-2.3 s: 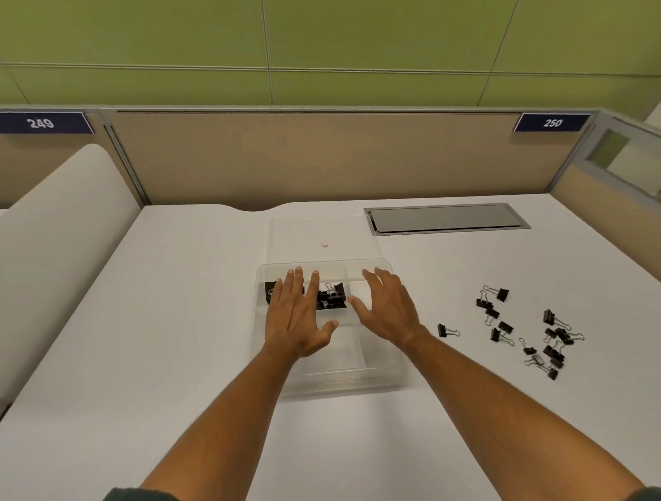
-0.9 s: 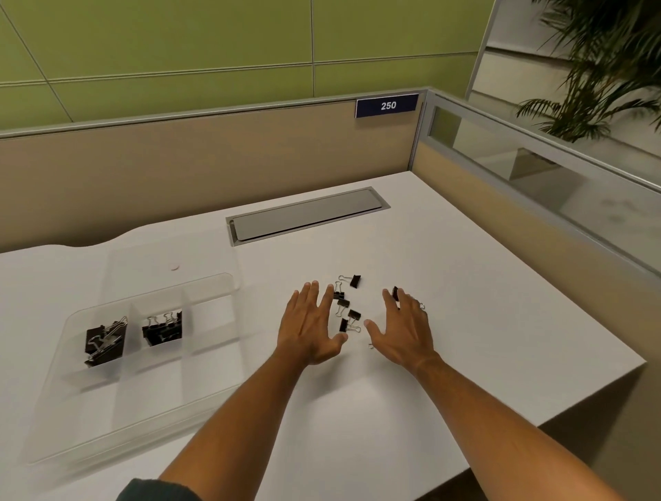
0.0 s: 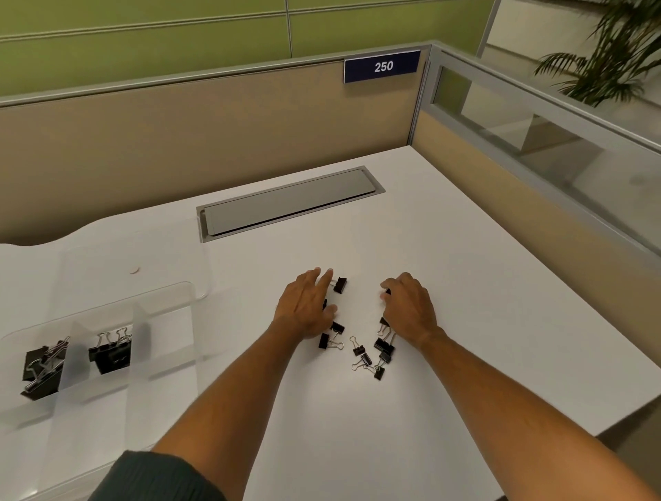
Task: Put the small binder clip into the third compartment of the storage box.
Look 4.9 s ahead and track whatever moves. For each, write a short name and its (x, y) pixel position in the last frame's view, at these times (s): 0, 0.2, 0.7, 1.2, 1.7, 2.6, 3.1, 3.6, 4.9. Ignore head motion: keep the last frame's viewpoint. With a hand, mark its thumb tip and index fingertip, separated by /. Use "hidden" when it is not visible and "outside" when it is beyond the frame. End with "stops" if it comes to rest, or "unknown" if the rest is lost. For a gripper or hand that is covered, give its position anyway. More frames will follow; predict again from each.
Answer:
small black binder clip: (339, 285) (339, 288) (340, 294) (342, 301) (336, 305) (324, 313) (214, 326) (171, 334) hidden
small black binder clip: (398, 321) (398, 321) (398, 321) (398, 321) (403, 320) (369, 305) (261, 311) (231, 313) hidden
left hand: (334, 302)/(328, 265) (340, 296)/(350, 264) (331, 297)/(338, 297) (350, 302)/(342, 292) (387, 346)/(368, 329) (329, 317)/(316, 313) (210, 334)/(201, 340) (171, 334)/(159, 327) (122, 360)/(84, 307)
right hand: (390, 296)/(385, 287) (403, 295)/(395, 280) (418, 296)/(415, 298) (420, 311)/(411, 301) (403, 330)/(406, 318) (366, 310)/(368, 295) (245, 316)/(254, 296) (219, 320)/(228, 300) (170, 337)/(150, 311)

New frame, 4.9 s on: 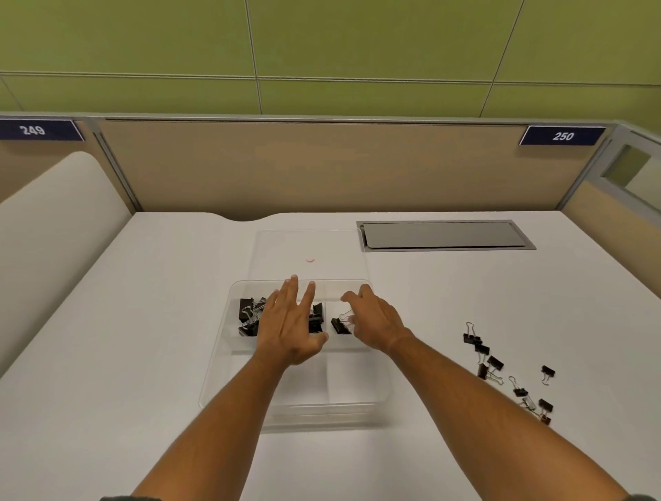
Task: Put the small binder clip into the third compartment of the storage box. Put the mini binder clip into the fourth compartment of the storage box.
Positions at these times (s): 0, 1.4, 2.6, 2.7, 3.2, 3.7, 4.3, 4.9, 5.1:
small black binder clip: (472, 338) hidden (456, 339) (452, 344) (444, 324) (385, 309) hidden hidden hidden
left hand: (328, 327)/(311, 277) (438, 355)/(419, 297) (452, 363)/(433, 310) (453, 363)/(434, 309) (433, 349)/(414, 292) (368, 339)/(345, 286) (346, 349)/(326, 294) (413, 378)/(401, 315) (430, 381)/(418, 320)
right hand: (356, 321)/(344, 296) (433, 342)/(454, 307) (466, 342)/(464, 345) (460, 342)/(463, 348) (445, 333)/(448, 313) (381, 317)/(386, 302) (376, 328)/(382, 303) (445, 377)/(465, 339) (463, 386)/(482, 344)

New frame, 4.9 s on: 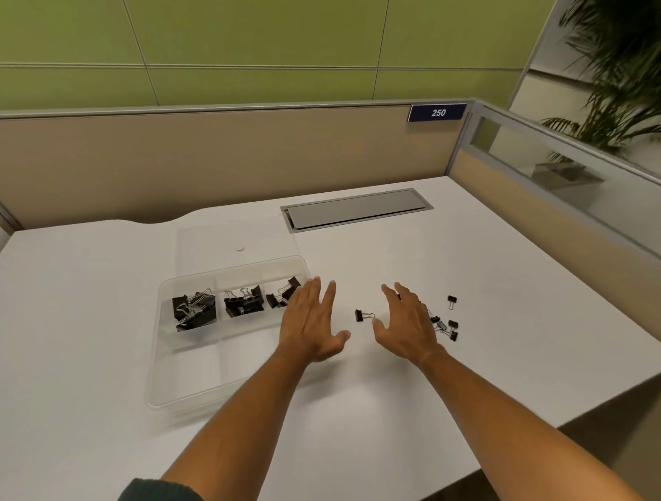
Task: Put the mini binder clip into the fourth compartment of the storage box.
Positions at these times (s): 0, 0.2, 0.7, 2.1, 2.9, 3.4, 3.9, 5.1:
mini black binder clip: (362, 315) (362, 315) hidden (375, 316) (375, 313) (389, 301) hidden hidden
left hand: (350, 325)/(332, 276) (364, 325)/(347, 277) (374, 325)/(370, 298) (376, 320)/(371, 311) (379, 319)/(372, 299) (389, 307)/(387, 312) (397, 298)/(397, 297) (401, 293)/(392, 302)
right hand: (375, 319)/(387, 285) (391, 322)/(400, 286) (437, 323)/(437, 286) (437, 328)/(426, 303) (414, 311)/(412, 301) (444, 303)/(430, 293) (435, 295)/(426, 294) (421, 298)/(426, 296)

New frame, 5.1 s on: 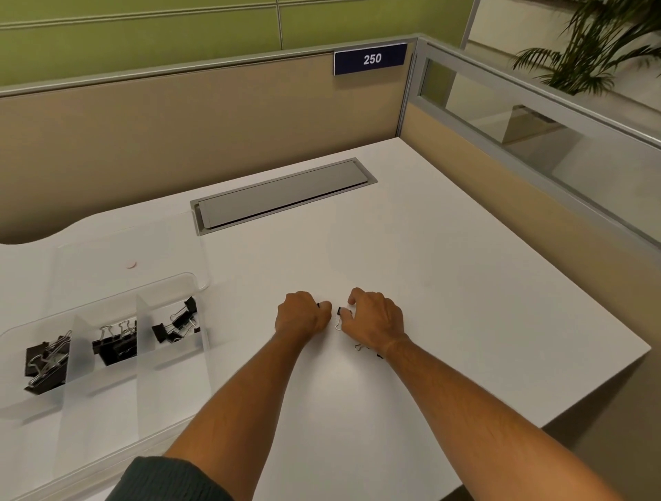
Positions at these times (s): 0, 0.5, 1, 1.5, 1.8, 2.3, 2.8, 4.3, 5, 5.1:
mini black binder clip: (319, 306) (289, 308) (228, 321) (115, 359) (90, 385) (45, 432) hidden hidden hidden hidden
mini black binder clip: (341, 312) (321, 305) hidden hidden hidden hidden (12, 436) hidden hidden hidden
left hand: (320, 303)/(308, 317) (291, 302)/(275, 308) (238, 311)/(215, 321) (129, 354)/(102, 365) (46, 399)/(18, 408) (49, 434)/(46, 414) outside (111, 402)/(79, 343) (292, 371)/(273, 312) (310, 369)/(291, 311)
right hand: (343, 308)/(351, 302) (321, 303)/(329, 312) (259, 302)/(267, 315) (155, 341)/(169, 345) (127, 354)/(144, 359) (60, 385)/(78, 385) (3, 449)/(8, 426) (131, 407)/(151, 335) (311, 371)/(332, 311) (327, 370)/(349, 311)

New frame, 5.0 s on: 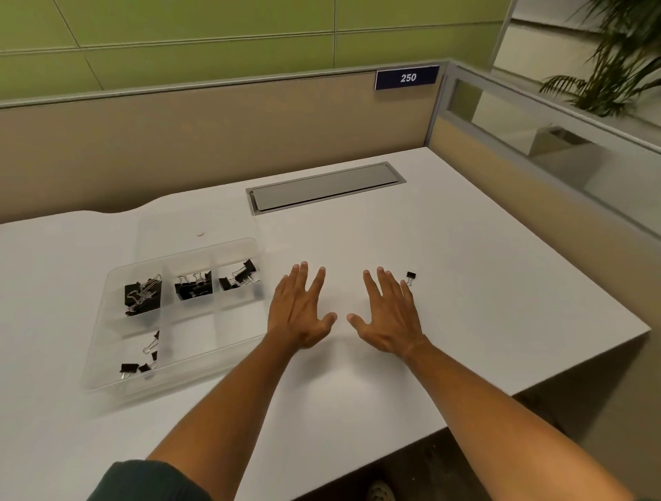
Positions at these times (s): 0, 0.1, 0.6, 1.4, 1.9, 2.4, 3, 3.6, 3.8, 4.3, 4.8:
tiny black binder clip: (408, 301) (408, 301) (408, 301) (433, 298) hidden hidden hidden hidden hidden hidden hidden
tiny black binder clip: (396, 303) (396, 303) (396, 303) (396, 303) (396, 303) (396, 303) (400, 303) (377, 292) (366, 290) (344, 284) (296, 273)
tiny black binder clip: (411, 276) (411, 276) (411, 276) (411, 276) (411, 276) (411, 276) (411, 276) (415, 274) (409, 275) (376, 270) (341, 264)
left hand: (338, 309)/(323, 265) (352, 310)/(337, 267) (384, 315)/(374, 275) (378, 299)/(382, 297) (375, 287)/(372, 291) (374, 287)/(374, 292) (410, 303)/(391, 299) (379, 290)/(371, 288) (369, 289)/(360, 287) (350, 282)/(340, 281) (300, 268)/(291, 271)
right hand: (352, 313)/(370, 270) (364, 314)/(383, 271) (416, 315)/(413, 285) (435, 302)/(428, 302) (426, 287)/(426, 307) (404, 316)/(407, 308) (433, 298)/(421, 296) (412, 272)/(422, 279) (406, 271)/(417, 278) (388, 250)/(387, 263) (336, 247)/(326, 252)

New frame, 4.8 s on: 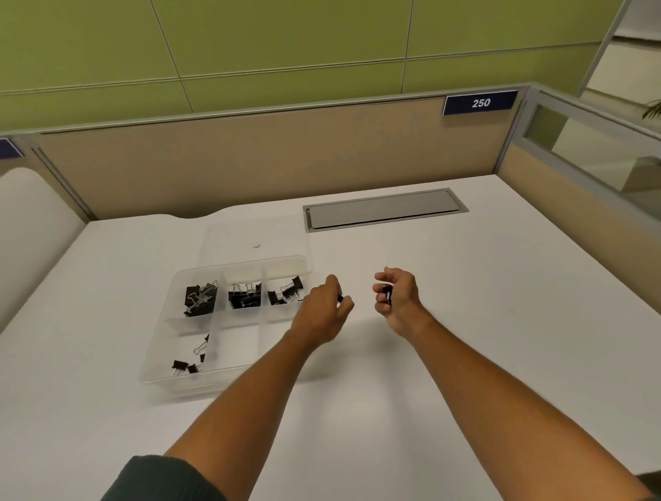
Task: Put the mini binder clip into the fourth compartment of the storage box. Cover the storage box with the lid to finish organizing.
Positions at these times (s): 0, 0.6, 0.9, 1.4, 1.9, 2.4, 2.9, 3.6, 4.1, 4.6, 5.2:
left hand: (345, 294)/(335, 296) (250, 314)/(243, 318) (251, 336)/(243, 324) (229, 335)/(215, 308) (197, 333)/(176, 310) (194, 330)/(175, 308) (186, 327)/(169, 308) (207, 306)/(186, 271) (212, 269)/(192, 244) (215, 256)/(198, 247) (213, 244)/(196, 238)
right hand: (384, 277)/(373, 281) (294, 287)/(282, 293) (275, 295)/(267, 301) (243, 310)/(237, 313) (239, 325)/(225, 323) (214, 315)/(213, 312) (207, 307)/(212, 305) (221, 299)/(245, 258) (252, 254)/(280, 228) (268, 242)/(296, 233) (278, 234)/(302, 227)

